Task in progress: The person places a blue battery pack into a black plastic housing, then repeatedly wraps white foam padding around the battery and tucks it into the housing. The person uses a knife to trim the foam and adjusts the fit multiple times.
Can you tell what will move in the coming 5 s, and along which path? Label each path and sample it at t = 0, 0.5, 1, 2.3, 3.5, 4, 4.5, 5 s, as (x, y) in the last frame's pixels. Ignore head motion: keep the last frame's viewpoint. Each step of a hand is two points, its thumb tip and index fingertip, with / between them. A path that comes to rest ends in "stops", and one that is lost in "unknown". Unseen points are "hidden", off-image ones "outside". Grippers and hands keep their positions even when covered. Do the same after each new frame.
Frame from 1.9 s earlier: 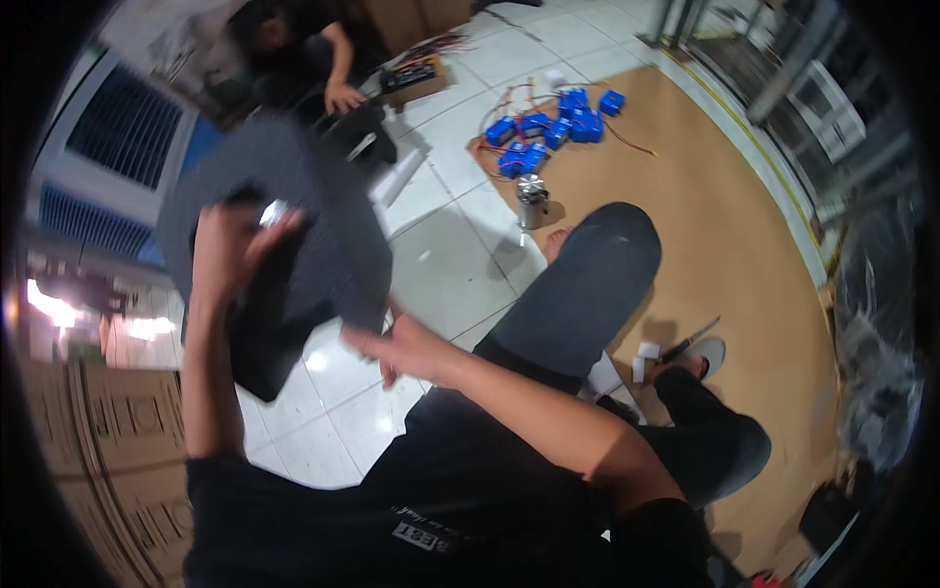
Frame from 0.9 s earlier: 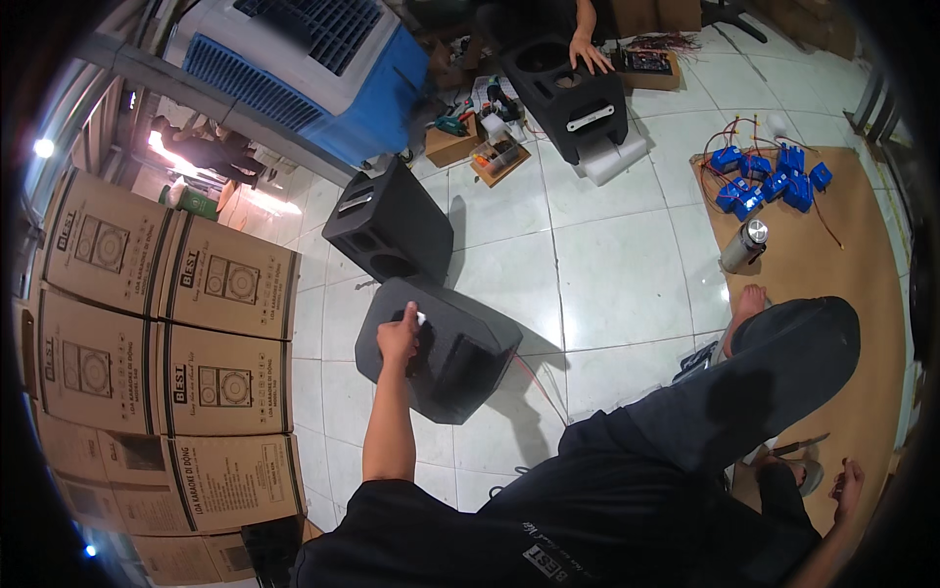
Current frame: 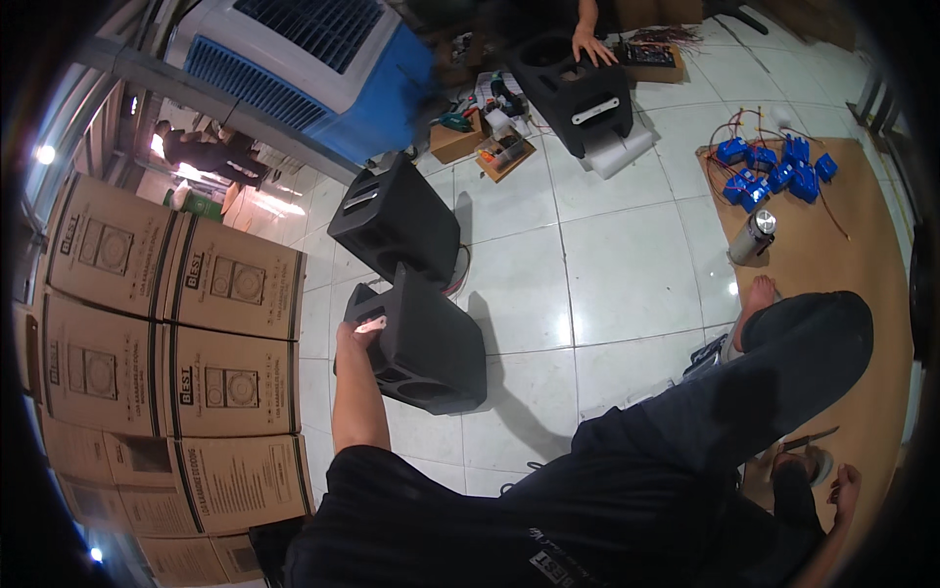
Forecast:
black speaker housing with silver handle: (419, 343) (413, 340) (406, 365) hidden (412, 363) stops
left hand: (354, 323)/(360, 319) (353, 316)/(356, 314) (344, 334)/(352, 339) (810, 391)/(821, 380) unknown
right hand: (845, 463)/(840, 468) (839, 474)/(836, 478) (829, 467)/(827, 470) outside unknown

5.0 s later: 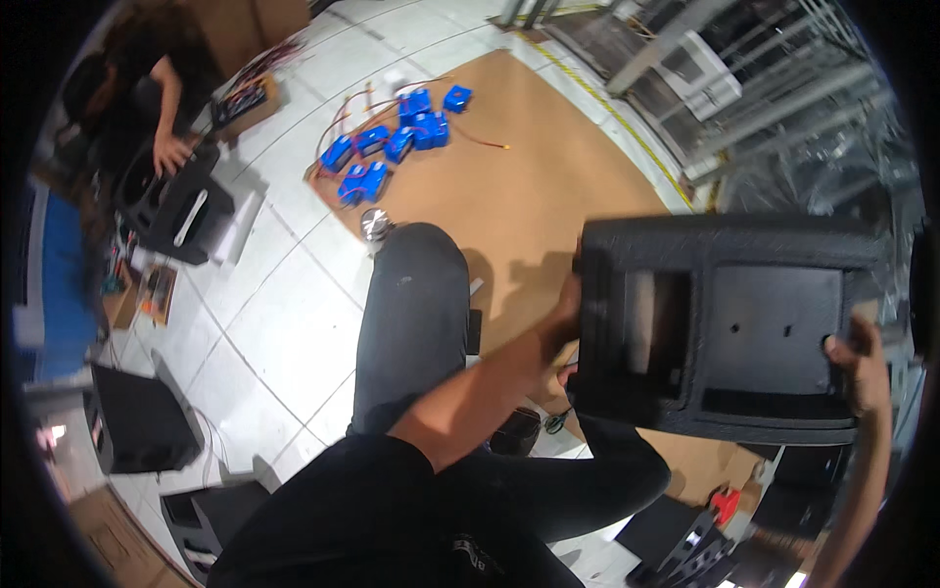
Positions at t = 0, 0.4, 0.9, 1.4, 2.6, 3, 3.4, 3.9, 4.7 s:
black housing with open compartments: (727, 326) (611, 324) (580, 295) (561, 327) (565, 318) stops
blue battery pack with red cable: (352, 182) (352, 182) (352, 182) (352, 182) (352, 182) (352, 182) (352, 182) (326, 179) (488, 91)
left hand: (597, 252)/(633, 266) (539, 356)/(562, 348) (516, 369)/(531, 363) (503, 385)/(512, 383) (488, 422)/(479, 413) (434, 373)/(427, 358) (413, 159)/(394, 151) (347, 187)/(337, 160) (484, 85)/(473, 68)
right hand: (832, 340)/(852, 313) (682, 289)/(684, 268) (625, 237)/(623, 241) (613, 272)/(611, 273) (647, 399)/(661, 365) (654, 412)/(669, 377) (642, 399)/(655, 365) (624, 382)/(632, 349) (630, 360)/(638, 334)

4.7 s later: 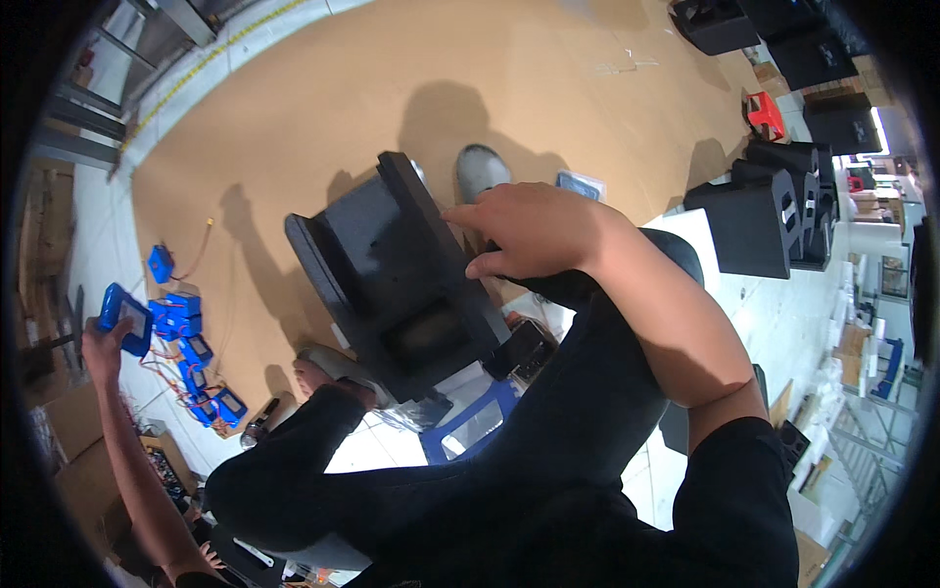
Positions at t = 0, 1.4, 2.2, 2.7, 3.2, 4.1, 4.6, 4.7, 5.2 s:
blue battery pack with red cable: (125, 319) (435, 414) (410, 469) outside (427, 569) (436, 503) (451, 482) (446, 477) (448, 464)
left hand: (121, 320)/(109, 324) (409, 398)/(396, 363) (403, 459)/(385, 449) outside outside/(401, 564) (422, 532)/(404, 515) (433, 504)/(420, 493) (426, 496)/(415, 486) (432, 477)/(419, 473)
right hand: (477, 275)/(451, 219) (482, 412)/(469, 374) (635, 383)/(627, 369) (511, 365)/(503, 361) (469, 348)/(475, 334) (457, 350)/(470, 336) (486, 353)/(486, 339) (490, 344)/(491, 331) (453, 314)/(462, 302)

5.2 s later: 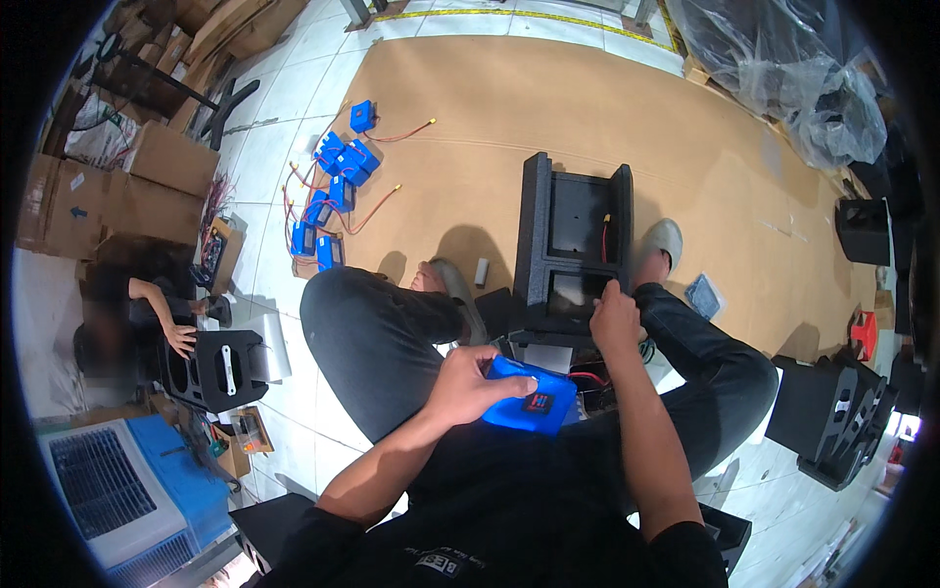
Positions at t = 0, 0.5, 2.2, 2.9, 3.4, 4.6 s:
blue battery pack with red cable: (529, 397) (562, 351) (596, 294) (584, 293) (588, 300) (569, 294)
left hand: (530, 385)/(510, 382) (558, 333)/(532, 345) (567, 313)/(580, 272) (577, 350)/(583, 290) (583, 341)/(592, 285) (596, 335)/(600, 277)
right hand: (597, 301)/(608, 298) (593, 226)/(596, 226) (690, 136)/(712, 125) (705, 136)/(718, 133) (687, 142)/(690, 119) (681, 245)/(661, 195)

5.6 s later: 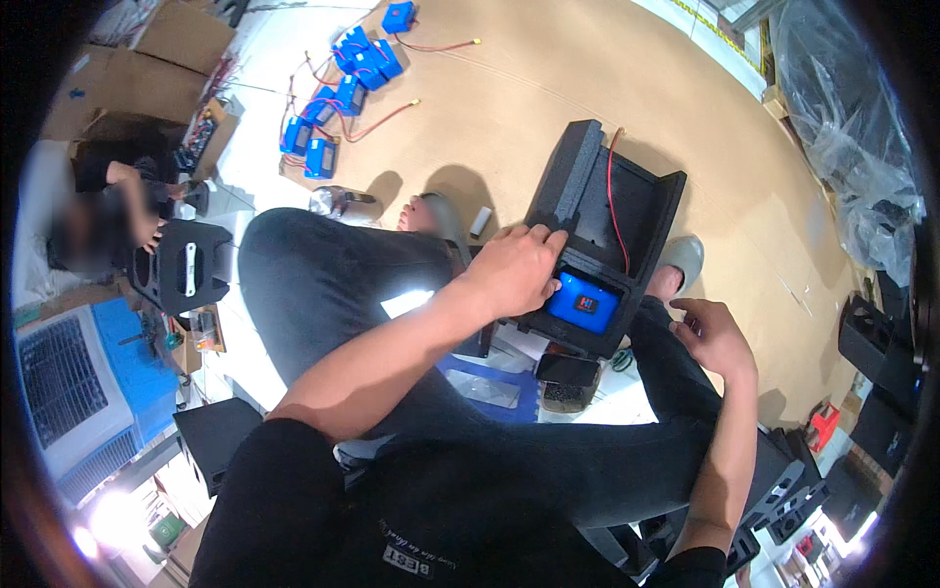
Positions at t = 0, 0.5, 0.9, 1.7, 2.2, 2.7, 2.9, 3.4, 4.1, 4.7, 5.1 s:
small white foam block: (480, 222) (480, 222) (480, 222) (480, 222) (480, 222) (480, 222) (480, 222) (480, 222) hidden hidden (450, 172)
left hand: (555, 283)/(560, 243) (579, 363)/(597, 314) (586, 338)/(596, 302) (582, 333)/(593, 300) (560, 321)/(589, 301) (534, 209)/(540, 195) (504, 199)/(507, 182) (469, 232)/(468, 213) (465, 233)/(467, 204) (468, 228)/(458, 214) (455, 179)/(448, 172)
right hand: (679, 327)/(676, 305) (643, 251)/(640, 252) (643, 262)/(637, 254) (635, 242)/(627, 236) (731, 342)/(736, 315) (717, 364)/(730, 322) (716, 360)/(729, 319) (703, 340)/(711, 307) (706, 383)/(723, 336) (705, 376)/(721, 330) (741, 371)/(764, 329)

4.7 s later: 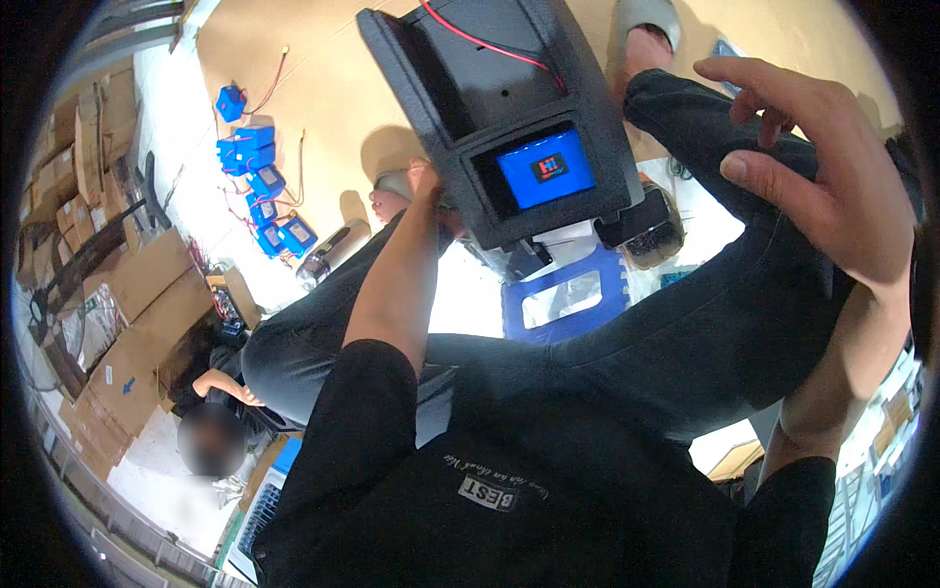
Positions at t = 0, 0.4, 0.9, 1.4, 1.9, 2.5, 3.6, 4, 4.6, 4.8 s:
small white foam block: hidden (370, 153) (335, 147) (422, 163) (363, 198) hidden hidden hidden hidden hidden
teal cordless drill: (677, 276) (680, 286) (682, 298) (685, 310) (689, 281) hidden hidden hidden hidden hidden
white foam sheet: (567, 240) (567, 240) (567, 240) (567, 240) (567, 240) (567, 240) (541, 297) (443, 280) (771, 297) (670, 267)
left hand: (442, 166)/(426, 163) (375, 156)/(371, 153) (340, 172)/(335, 149) (427, 184)/(417, 151) (361, 227)/(343, 199) (512, 273)/(507, 265) (508, 312)/(506, 276) (424, 315)/(417, 243) (645, 500)/(586, 312) (590, 483)/(501, 304)
right hand: (754, 167)/(720, 76) (794, 152)/(773, 29) (788, 318)/(830, 292) (694, 295)/(701, 286) (644, 264)/(644, 252) (669, 232)/(671, 222) (678, 187)/(680, 180) (671, 181)/(673, 172) (695, 153)/(696, 137) (713, 201)/(714, 184)

